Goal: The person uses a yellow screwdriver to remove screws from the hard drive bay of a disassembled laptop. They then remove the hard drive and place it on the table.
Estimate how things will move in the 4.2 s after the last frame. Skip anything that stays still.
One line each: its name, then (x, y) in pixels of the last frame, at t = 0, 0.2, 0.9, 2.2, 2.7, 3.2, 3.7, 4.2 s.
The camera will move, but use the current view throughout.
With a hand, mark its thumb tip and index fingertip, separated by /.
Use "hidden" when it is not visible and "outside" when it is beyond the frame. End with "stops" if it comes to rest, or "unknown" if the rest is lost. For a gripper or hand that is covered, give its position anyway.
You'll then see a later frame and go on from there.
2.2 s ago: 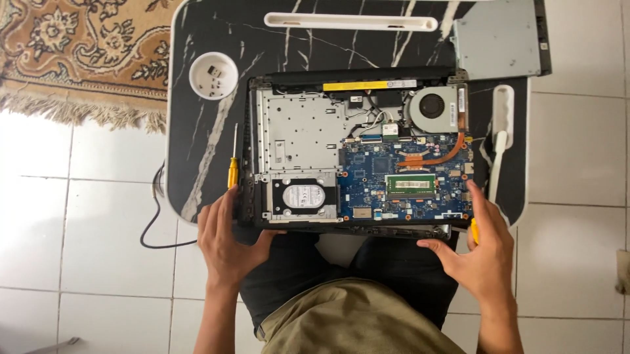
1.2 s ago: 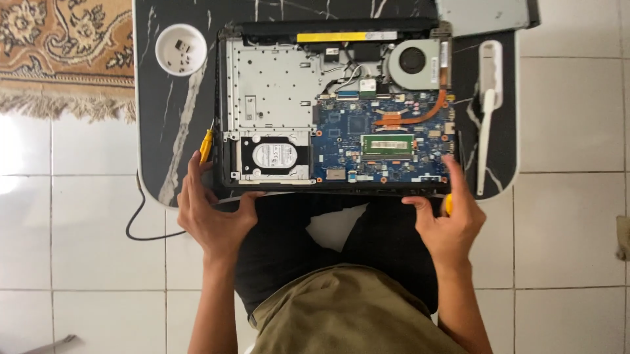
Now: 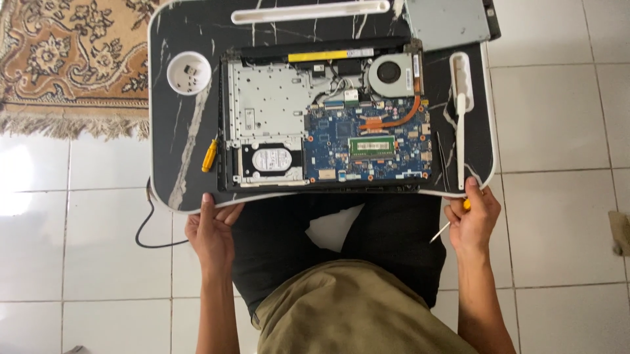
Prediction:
opened laptop: (325, 118) (325, 118) (331, 115) (336, 101) stops
black marble-pattern lap table: (322, 100) (323, 99) (325, 80) stops
yellow screwdriver: (463, 208) (478, 205) (445, 183) (310, 44) (306, 68) (307, 68) (309, 71) (297, 85)
left hand: (207, 196)/(211, 197) (219, 201)/(233, 227) (290, 181)/(220, 153) (287, 93)/(287, 79) (302, 137)/(305, 112) (302, 131)/(305, 110) (305, 132)/(305, 114) (303, 130)/(301, 117)
right hand: (473, 177)/(467, 185) (491, 177)/(474, 194) (401, 188)/(437, 140) (308, 32)/(308, 52) (289, 73)/(299, 87) (288, 79)/(297, 87) (287, 85)/(292, 82) (294, 92)/(283, 86)

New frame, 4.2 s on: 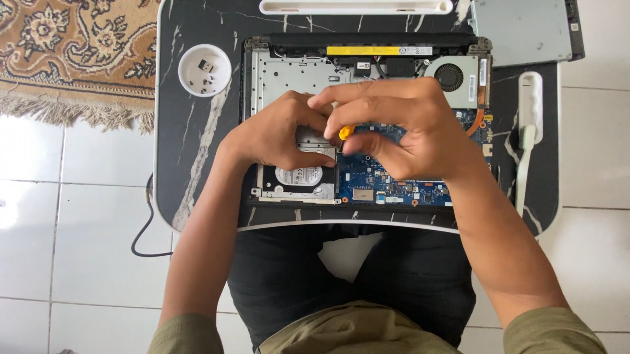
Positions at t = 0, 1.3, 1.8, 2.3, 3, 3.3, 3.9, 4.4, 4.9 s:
yellow screwdriver: (345, 133) hidden (352, 144) (354, 140) (355, 139) (351, 151) (403, 106) (402, 98) (353, 128)
left hand: (336, 165)/(335, 151) (342, 150)/(325, 152) (331, 157)/(322, 150) (341, 157)/(337, 153) (336, 158)/(324, 152) (336, 151)/(327, 151) (352, 153)/(348, 157) (243, 89)/(260, 81) (202, 69)/(205, 73)
right hand: (342, 141)/(329, 132) (337, 139)/(320, 144) (336, 152)/(323, 142) (355, 124)/(328, 130) (348, 143)/(326, 145) (344, 149)/(325, 153) (400, 105)/(392, 80) (399, 97)/(393, 74) (336, 142)/(340, 124)

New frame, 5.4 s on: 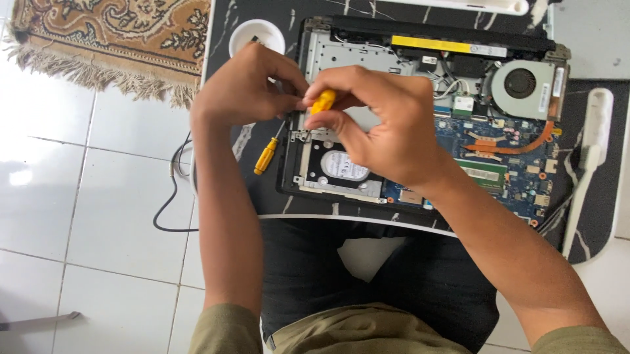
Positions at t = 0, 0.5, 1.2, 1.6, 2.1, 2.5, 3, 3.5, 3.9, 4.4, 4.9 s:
yellow screwdriver: (321, 103) (323, 100) (303, 112) (292, 119) (292, 114) (286, 122) (283, 117) (287, 115) (289, 113) (290, 98) (240, 188)
left hand: (303, 104)/(310, 102) (302, 109)/(308, 106) (287, 108)/(307, 108) (289, 134)/(288, 128) (288, 130)/(263, 123) (281, 132)/(269, 128) (293, 140)/(278, 128) (292, 141)/(287, 133) (296, 142)/(284, 130) (294, 141)/(280, 129) (276, 133)/(290, 139)
right hand: (301, 120)/(311, 96) (302, 111)/(315, 88) (322, 105)/(287, 123) (306, 95)/(255, 103) (267, 114)/(252, 101) (264, 128)/(261, 111) (276, 120)/(260, 120) (286, 96)/(251, 103) (294, 100)/(247, 90) (290, 108)/(261, 122) (270, 213)/(233, 154)

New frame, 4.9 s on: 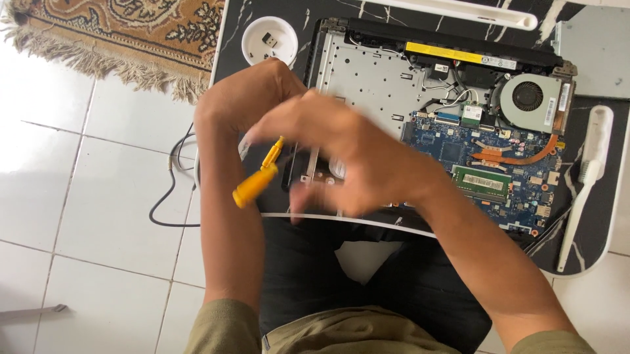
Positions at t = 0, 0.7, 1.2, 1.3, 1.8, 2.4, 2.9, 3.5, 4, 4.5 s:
yellow screwdriver: (258, 183) (288, 217) (358, 121) (386, 75) (380, 78) (379, 85) (383, 84) (388, 84) (315, 146) (314, 149)
left hand: (288, 131)/(302, 138) (304, 138)/(315, 136) (297, 129)/(311, 140) (295, 129)/(312, 141) (287, 134)/(305, 136) (290, 137)/(304, 137) (315, 132)/(300, 139) (264, 61)/(267, 45) (309, 193)/(307, 135) (313, 193)/(313, 131)
right hand: (285, 210)/(255, 149) (295, 200)/(299, 200) (352, 133)/(352, 112) (369, 105)/(382, 72) (372, 98)/(381, 76) (374, 103)/(382, 80) (379, 101)/(386, 80) (377, 106)/(388, 89) (306, 166)/(300, 131) (303, 165)/(303, 138)

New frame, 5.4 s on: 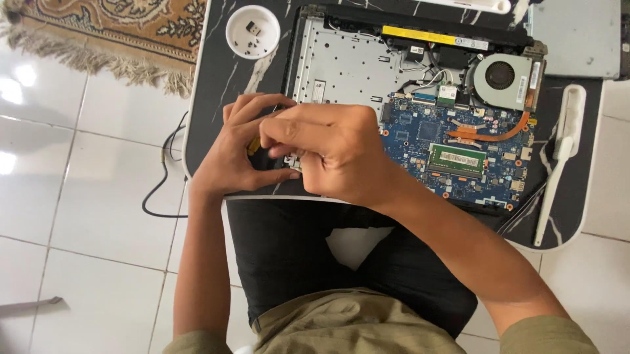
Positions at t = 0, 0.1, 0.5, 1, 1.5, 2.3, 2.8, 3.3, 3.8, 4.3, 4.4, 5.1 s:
yellow screwdriver: (290, 141) (289, 142) (284, 147) (276, 143) (278, 140) (282, 138) (290, 142) (288, 138) (283, 147) (285, 151) (284, 149) (330, 123)
left hand: (303, 173)/(297, 131) (302, 176)/(298, 127) (303, 177)/(294, 133) (305, 174)/(298, 135) (303, 175)/(297, 117) (304, 176)/(295, 127) (301, 175)/(299, 154) (298, 160)/(292, 163) (297, 158)/(289, 160) (294, 160)/(282, 163) (296, 159)/(290, 160) (298, 157)/(278, 164)
right hand: (292, 133)/(267, 144) (304, 134)/(258, 151) (302, 124)/(259, 141) (274, 143)/(255, 147) (261, 146)/(247, 130) (280, 126)/(254, 131) (315, 127)/(258, 139) (279, 137)/(255, 143) (281, 142)/(268, 147) (270, 148)/(262, 152) (296, 131)/(261, 144) (303, 132)/(272, 159)

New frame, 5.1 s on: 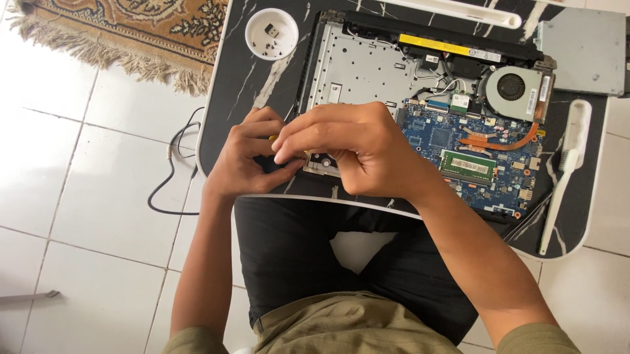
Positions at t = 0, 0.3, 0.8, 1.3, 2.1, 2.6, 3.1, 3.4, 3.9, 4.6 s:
yellow screwdriver: (343, 125) (366, 114) (448, 125) (480, 104) (469, 116) (442, 126) (427, 126) (388, 122) (313, 98) (279, 20)
metal hard drive bracket: (322, 162) (322, 162) (322, 162) (353, 154) (356, 148) (325, 97) (247, 36) (215, 41) (206, 42) (177, 52)
left hand: (305, 159)/(285, 165) (305, 147)/(302, 150) (271, 48)/(278, 48) (341, 182)/(350, 117) (343, 178)/(350, 126) (309, 132)/(320, 69) (217, 44)/(259, 21) (180, 40)/(227, 31) (216, 53)/(219, 34) (203, 61)/(176, 48)
right hand: (315, 134)/(284, 158) (374, 104)/(365, 98) (414, 130)/(408, 110) (442, 102)/(436, 88) (431, 115)/(424, 102) (404, 127)/(397, 109) (394, 128)/(386, 112) (355, 123)/(348, 111) (302, 108)/(301, 105) (270, 33)/(275, 33)

